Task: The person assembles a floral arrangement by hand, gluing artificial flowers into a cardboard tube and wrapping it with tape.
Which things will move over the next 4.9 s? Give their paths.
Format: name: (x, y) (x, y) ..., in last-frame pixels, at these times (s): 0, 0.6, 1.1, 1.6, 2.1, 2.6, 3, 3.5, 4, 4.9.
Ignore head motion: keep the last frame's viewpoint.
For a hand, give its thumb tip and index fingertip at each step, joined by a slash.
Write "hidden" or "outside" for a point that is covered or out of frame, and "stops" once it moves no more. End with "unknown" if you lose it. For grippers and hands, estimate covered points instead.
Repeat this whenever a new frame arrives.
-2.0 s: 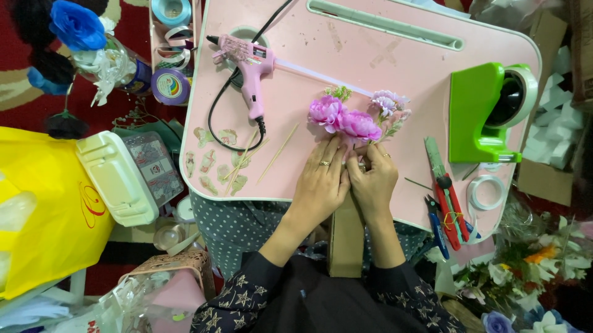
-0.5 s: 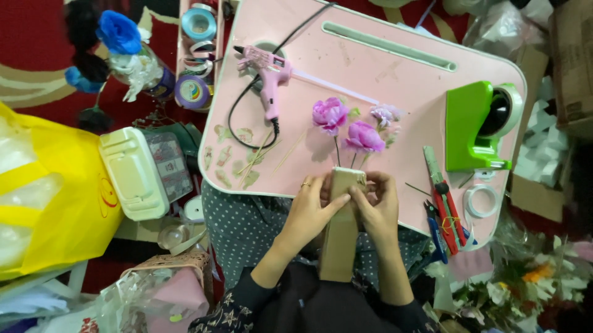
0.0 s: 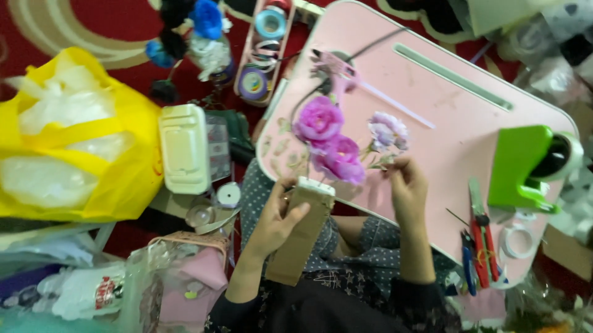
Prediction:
cardboard tube with foam core and flowers: (300, 231) (257, 228) (244, 220) (282, 227) (341, 245) (354, 257) (354, 257) (354, 258) (360, 261) (360, 262)
lavender artificial flower sprig: (387, 135) (306, 102) (305, 104) (354, 116) (448, 150) (532, 147) (548, 191) (549, 193) (547, 186) (530, 190)
pink peony stem with green sprigs: (318, 121) (226, 117) (244, 109) (279, 125) (348, 154) (353, 177) (347, 177) (344, 177) (363, 182) (365, 182)
pink hot glue gun: (337, 74) (357, 67) (353, 205) (402, 160) (409, 137) stops
left hand: (307, 206)/(302, 184) (254, 200)/(255, 181) (244, 199)/(246, 175) (286, 205)/(282, 183) (370, 233)/(359, 206) (382, 253)/(373, 213) (381, 252)/(372, 213) (381, 253)/(373, 218) (388, 254)/(377, 214) (389, 251)/(375, 220)
right hand: (390, 172)/(385, 166) (355, 95)/(359, 94) (343, 217)/(330, 195) (408, 157)/(410, 171) (382, 201)/(381, 197) (405, 212)/(406, 213) (426, 206)/(425, 205) (418, 207)/(416, 206) (405, 215)/(416, 214) (392, 217)/(399, 215)

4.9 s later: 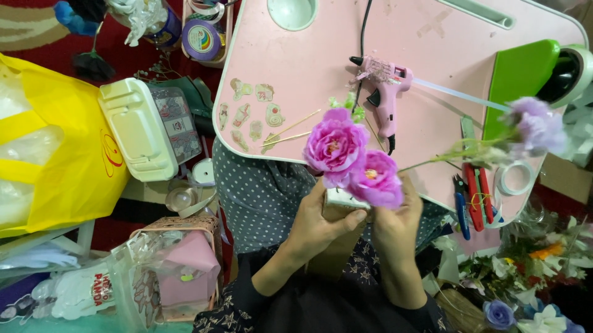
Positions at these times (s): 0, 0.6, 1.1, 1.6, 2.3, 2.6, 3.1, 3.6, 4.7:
lavender artificial flower sprig: (528, 130) (485, 130) (477, 143) (495, 121) (578, 135) (566, 127) (565, 123) (549, 124) (489, 144)
pink peony stem with green sprigs: (335, 145) (351, 145) (355, 142) (371, 140) (366, 146) (361, 144) (372, 150) (367, 149) (365, 138)
left hand: (369, 219)/(352, 186) (374, 223)/(356, 197) (373, 218)/(354, 195) (377, 222)/(359, 198) (376, 223)/(358, 200) (372, 221)/(354, 199) (379, 227)/(359, 203) (376, 225)/(355, 203) (374, 220)/(357, 199)
right hand: (369, 182)/(376, 178) (385, 190)/(381, 185) (379, 185)/(377, 181) (399, 178)/(395, 172) (444, 171)/(433, 173) (434, 171)/(424, 173) (442, 165)/(433, 167) (426, 173)/(419, 175) (392, 186)/(387, 176)

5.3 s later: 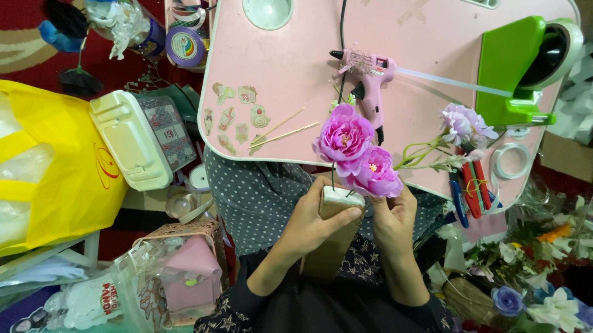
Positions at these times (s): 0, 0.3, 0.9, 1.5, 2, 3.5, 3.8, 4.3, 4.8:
cardboard tube with foam core and flowers: (332, 235) (331, 235) (327, 233) (328, 234) (299, 210) (265, 154) stops
lavender artificial flower sprig: (463, 128) (463, 134) (484, 143) (486, 142) (584, 126) (330, 77) (361, 76) (347, 71) (360, 69)
pink peony stem with green sprigs: (345, 137) (341, 135) (328, 139) (335, 136) (240, 99) (231, 21) stops
blue-handled wire cutters: (458, 197) (458, 197) (458, 197) (458, 197) (458, 197) (458, 197) (458, 197) (460, 192) (482, 202)
red utility knife: (471, 168) (471, 168) (471, 168) (471, 168) (471, 168) (471, 168) (471, 168) (472, 164) (485, 167)
left hand: (361, 217)/(345, 198) (360, 215)/(344, 194) (356, 220)/(346, 186) (359, 220)/(347, 191) (307, 176)/(286, 150) (337, 166)/(331, 154) (350, 169)/(358, 153) (361, 190)/(364, 144) (367, 196)/(375, 147)
right hand: (370, 185)/(364, 171) (369, 186)/(363, 171) (381, 198)/(381, 185) (369, 197)/(372, 180) (482, 160)/(477, 157) (487, 187)/(487, 180) (447, 193)/(458, 186) (447, 204)/(461, 190) (474, 197)/(475, 185)

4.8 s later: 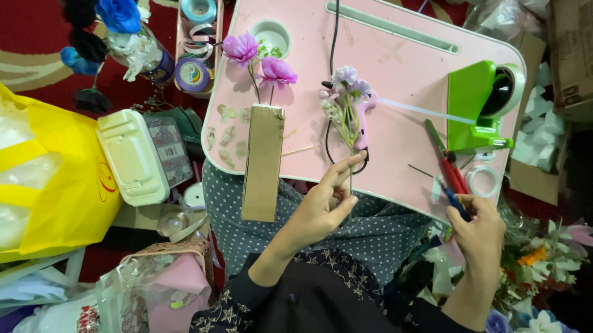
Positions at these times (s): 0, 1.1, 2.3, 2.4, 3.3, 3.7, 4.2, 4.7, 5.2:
cardboard tube with foam core and flowers: (263, 163) (263, 163) (263, 163) (263, 163) (263, 163) (263, 163) (265, 161) (296, 170) (324, 194)
lavender artificial flower sprig: (348, 89) (371, 101) (407, 116) (399, 114) (427, 129) (502, 133) (488, 146) (498, 131) (503, 112)
pink peony stem with green sprigs: (240, 48) (240, 48) (240, 48) (240, 48) (240, 48) (240, 48) (237, 50) (291, 88) (324, 122)
blue-handled wire cutters: (454, 201) (371, 201) (374, 211) (373, 213) (433, 169) stops
left hand: (356, 199)/(362, 155) (359, 213)/(376, 169) (367, 222)/(389, 184) (363, 221)/(384, 183) (370, 212)/(388, 196) (393, 175)/(384, 175) (295, 128)/(232, 104) (330, 178)/(280, 134) (355, 205)/(310, 162)
right hand: (453, 210)/(454, 199) (368, 219)/(351, 216) (352, 213)/(357, 218) (356, 219)/(361, 219) (394, 185)/(393, 180) (441, 183)/(442, 178) (406, 178)/(409, 175) (389, 179)/(395, 174) (380, 169)/(383, 161)

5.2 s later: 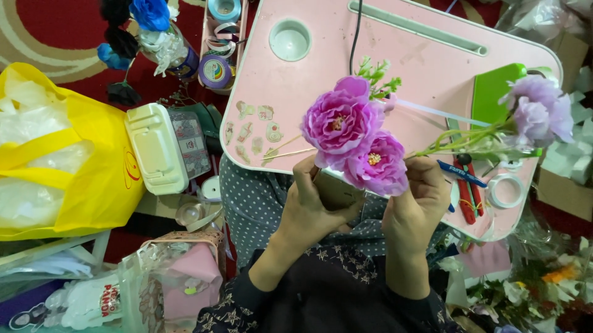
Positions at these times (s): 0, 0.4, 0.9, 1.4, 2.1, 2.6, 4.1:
cardboard tube with foam core and flowers: (337, 191) (339, 193) (342, 195) (340, 192) (344, 191) (348, 195) (358, 206)
lavender artificial flower sprig: (530, 115) (518, 110) (527, 115) (504, 112) (483, 136) (467, 132) (517, 162)
pink peony stem with green sprigs: (341, 119) (344, 126) (351, 130) (338, 125) (341, 126) (340, 133) (356, 92)
left hand: (367, 204)/(325, 158) (367, 205)/(326, 160) (372, 206)/(330, 162) (371, 204)/(326, 162) (375, 207)/(330, 167) (377, 209)/(334, 168) (377, 235)/(351, 176)
right hand: (395, 169)/(400, 161) (385, 167)/(395, 157) (388, 167)/(405, 159) (381, 164)/(391, 161) (373, 164)/(381, 163) (372, 176)/(382, 166) (404, 204)/(410, 193)

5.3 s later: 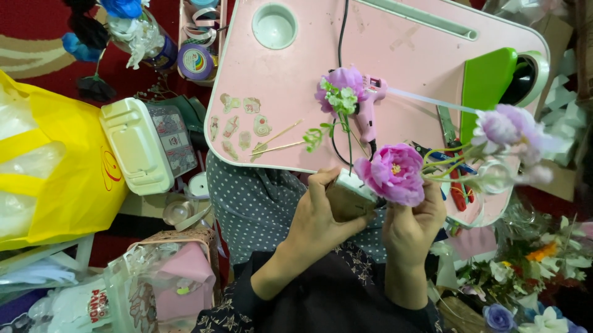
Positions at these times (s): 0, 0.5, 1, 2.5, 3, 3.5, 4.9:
cardboard tube with foam core and flowers: (350, 199) (350, 197) (347, 197) (358, 221) (314, 191) (265, 160) (265, 160)
lavender artificial flower sprig: (508, 137) (484, 132) (454, 136) (506, 224) (432, 165) (303, 44) (303, 44)
pink peony stem with green sprigs: (340, 91) (339, 90) (336, 93) (440, 91) (526, 82) (406, 109) (441, 88)
blue-handled wire cutters: (443, 164) (443, 164) (443, 164) (443, 164) (443, 164) (443, 164) (437, 186)
left hand: (370, 219)/(338, 175) (369, 217)/(337, 175) (365, 215)/(335, 175) (369, 245)/(362, 194) (339, 215)/(312, 169) (336, 158)/(323, 131) (427, 154)/(450, 145)
right hand: (399, 186)/(404, 178) (393, 180)/(396, 168) (382, 187)/(374, 181) (402, 172)/(395, 171) (452, 125)/(448, 120) (379, 169)/(378, 163) (422, 195)/(413, 176)

